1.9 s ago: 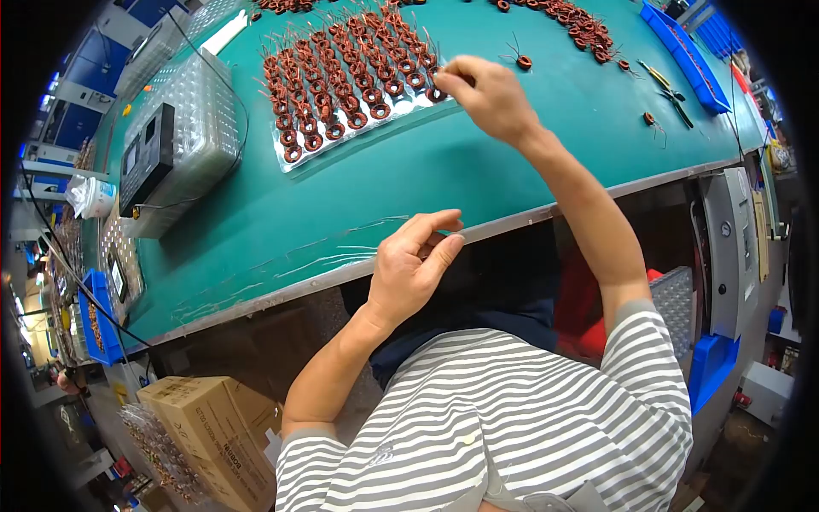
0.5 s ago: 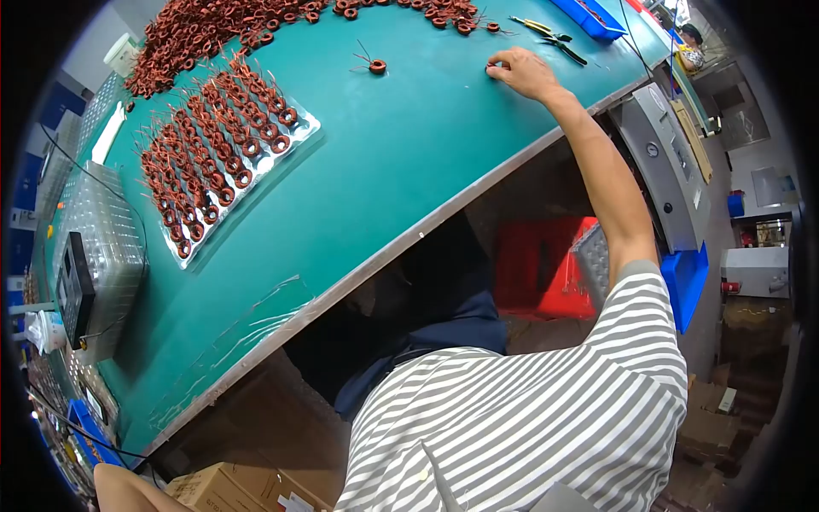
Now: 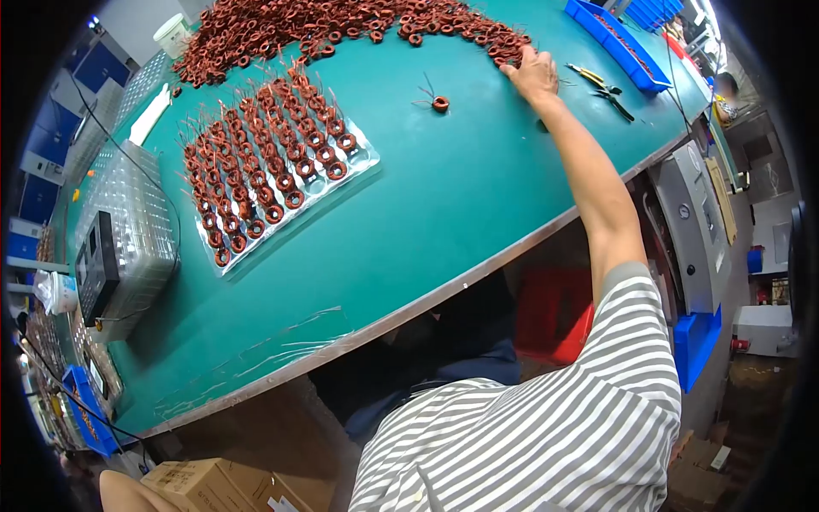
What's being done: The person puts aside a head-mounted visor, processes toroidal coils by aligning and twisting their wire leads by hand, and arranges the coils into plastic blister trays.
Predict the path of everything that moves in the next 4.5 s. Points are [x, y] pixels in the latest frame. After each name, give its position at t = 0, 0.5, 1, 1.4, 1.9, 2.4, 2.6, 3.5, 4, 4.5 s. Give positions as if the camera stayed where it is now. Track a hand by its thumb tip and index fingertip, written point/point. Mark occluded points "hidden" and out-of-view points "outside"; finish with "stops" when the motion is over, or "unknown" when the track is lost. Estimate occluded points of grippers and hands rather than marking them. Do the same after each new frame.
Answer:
copper toroidal coil: hidden [507, 63] [458, 224] [427, 343] [436, 357] [434, 366] stops
right hand: [503, 66]/[521, 50] [508, 67]/[506, 56] [473, 221]/[450, 204] [425, 357]/[412, 329] [431, 371]/[430, 350] [431, 387]/[426, 358] [430, 389]/[427, 364] [433, 387]/[429, 371] [424, 356]/[421, 362] [427, 388]/[427, 370]

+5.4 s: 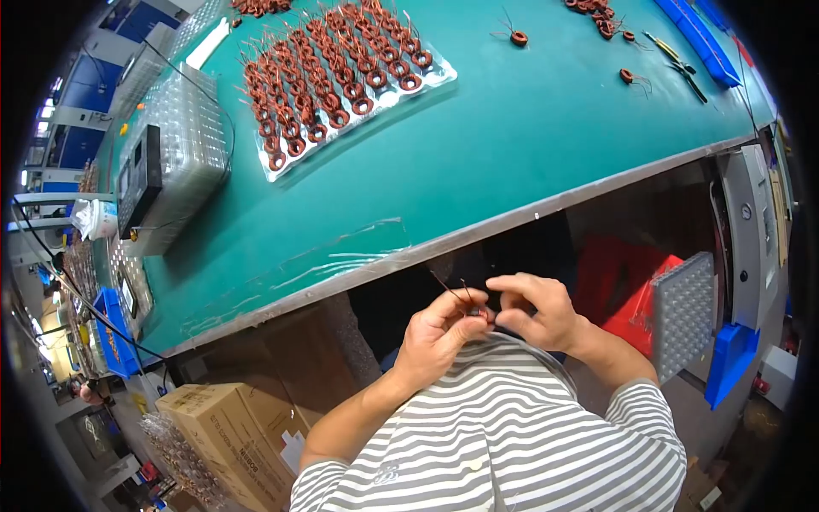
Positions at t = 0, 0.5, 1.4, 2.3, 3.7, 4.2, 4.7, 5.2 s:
copper toroidal coil: [479, 315] [478, 325] [380, 180] [393, 85] [386, 93] stops
copper toroidal coil: hidden hidden hidden [594, 60] [475, 101] [485, 99] [483, 110] [497, 93]
left hand: [484, 322]/[488, 300] [498, 337]/[493, 315] [408, 168]/[393, 145] [395, 76]/[387, 73] [454, 101]/[458, 114] [448, 80]/[453, 102] [441, 84]/[448, 94] [459, 96]/[460, 95]
right hand: [493, 318]/[488, 285] [486, 313]/[487, 300] [587, 28]/[601, 15] [603, 60]/[592, 48] [469, 114]/[464, 98] [474, 112]/[472, 92] [473, 124]/[469, 101] [487, 110]/[481, 89]

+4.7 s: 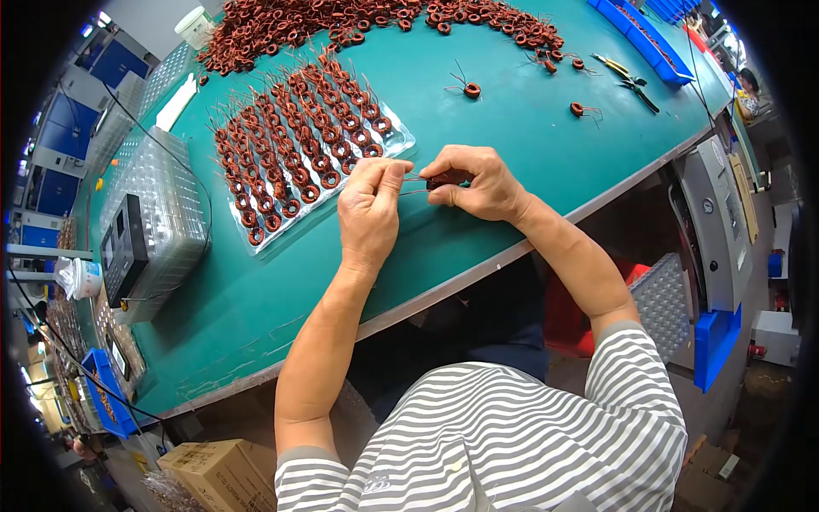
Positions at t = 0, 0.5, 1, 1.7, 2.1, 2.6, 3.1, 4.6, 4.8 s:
copper toroidal coil: [439, 183] [446, 168] [446, 179] [449, 160] [450, 149] [436, 178] [435, 170] hidden [382, 133]
left hand: [400, 165]/[407, 170] [417, 178]/[417, 174] [420, 189]/[420, 163] [408, 180]/[395, 168] [430, 182]/[417, 151] [422, 182]/[422, 179] [406, 185]/[402, 180] [389, 152]/[396, 142] [394, 153]/[401, 144]
right hand: [431, 196]/[427, 175] [443, 182]/[437, 161] [446, 193]/[440, 171] [426, 184]/[423, 168] [459, 125]/[445, 154] [439, 152]/[438, 172] [425, 182]/[418, 173] [410, 176]/[400, 152] [385, 122]/[381, 125]

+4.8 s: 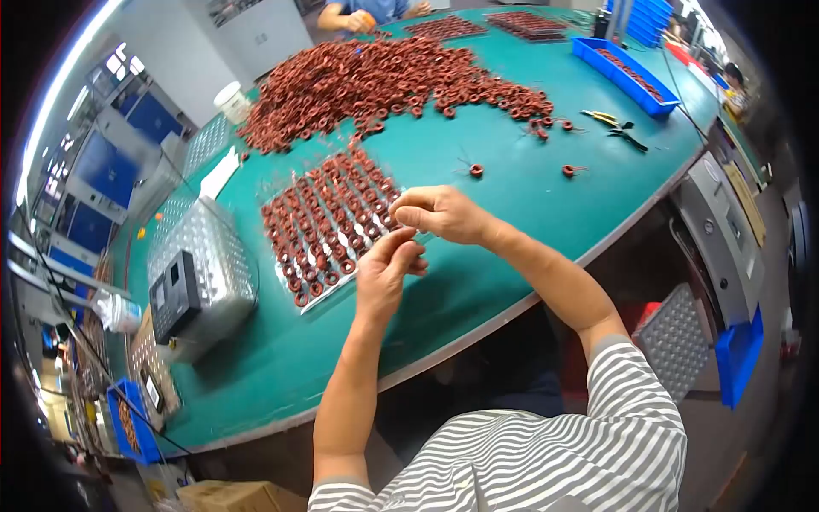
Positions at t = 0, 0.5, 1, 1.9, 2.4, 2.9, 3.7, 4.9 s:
copper toroidal coil: [401, 220] [425, 258] [414, 234] [417, 226] [417, 226] [417, 226] hidden hidden
yellow-handled cutters: [601, 118] [601, 118] [601, 118] [601, 118] [601, 118] [601, 118] [583, 146] [622, 121]
dark-handled pliers: [627, 136] [627, 136] [627, 136] [627, 136] [627, 136] [627, 136] [634, 154] [654, 143]
left hand: [408, 241]/[414, 232] [419, 257]/[429, 264] [420, 251]/[425, 250] [452, 267]/[452, 262] [450, 259]/[449, 254] [458, 250]/[459, 245] [436, 271]/[435, 259] [259, 261]/[259, 250]
right hand: [400, 217]/[397, 218] [407, 241]/[405, 242] [408, 215]/[412, 218] [532, 157]/[573, 133] [531, 85]/[546, 86] [466, 77]/[477, 82] [598, 145]/[598, 133] [369, 194]/[396, 206]

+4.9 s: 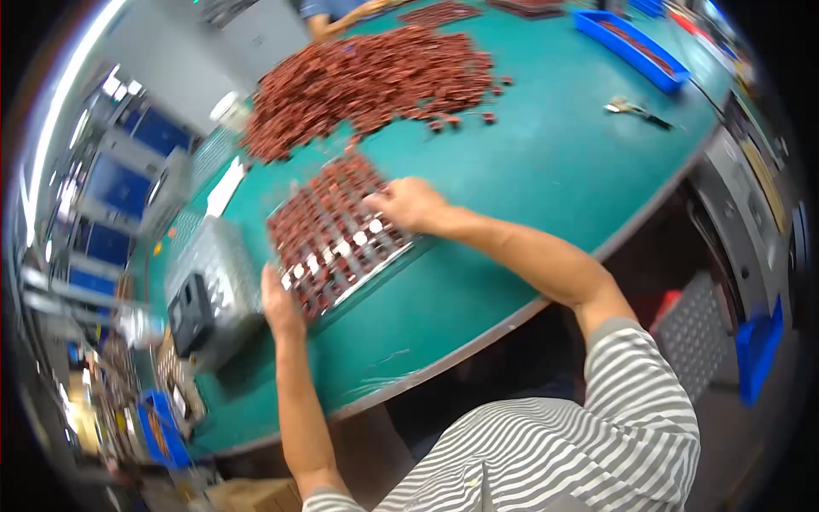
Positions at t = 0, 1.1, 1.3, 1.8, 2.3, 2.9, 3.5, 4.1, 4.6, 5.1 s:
clear blister tray filled with coils: [340, 236] [617, 147] [632, 135] [627, 128] stops
empty clear blister tray: [691, 335] [691, 335] [691, 335] [691, 335] [694, 346] [693, 337] [688, 342] [684, 342] [721, 285] [423, 302]
left hand: [270, 274]/[270, 263] [653, 164]/[614, 141] [670, 158]/[638, 129] [672, 179]/[644, 136] [661, 190]/[646, 160] [624, 239]/[629, 224] [619, 241]/[626, 235] [617, 247]/[620, 241] [597, 205]/[594, 180] [345, 355]/[325, 335]
right hand: [367, 201]/[397, 208] [665, 135]/[669, 145] [677, 123]/[678, 134] [706, 146]/[707, 144] [678, 386]/[692, 367] [683, 383]/[687, 378] [697, 378]/[704, 378] [691, 374]/[696, 382] [712, 372]/[718, 364] [503, 274]/[492, 270]

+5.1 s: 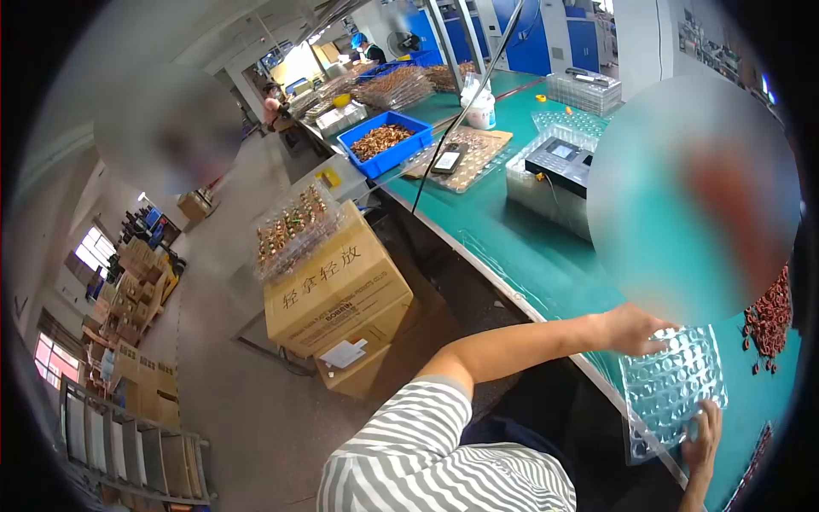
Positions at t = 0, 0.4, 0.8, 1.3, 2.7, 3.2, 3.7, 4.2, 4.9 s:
empty clear blister tray: [672, 388] [682, 368] [696, 385] [691, 372] [700, 377] [707, 384] stops
copper toroidal coil: hidden hidden [762, 374] [762, 374] [764, 371] [741, 351] [726, 368] [722, 374] [718, 371]
left hand: [661, 349]/[675, 330] [635, 393]/[652, 366] [667, 370]/[680, 348] [682, 318]/[690, 300] [685, 306]/[701, 301] [723, 343]/[723, 332] [718, 355]/[709, 367] [717, 352]/[707, 371] [719, 349]/[714, 349]
right hand: [690, 436]/[696, 427] [665, 478]/[663, 483] [598, 430]/[600, 425] [617, 423]/[620, 415] [758, 371]/[763, 370] [743, 349]/[739, 345] [716, 368]/[723, 358] [711, 376]/[718, 366] [708, 375]/[714, 367]

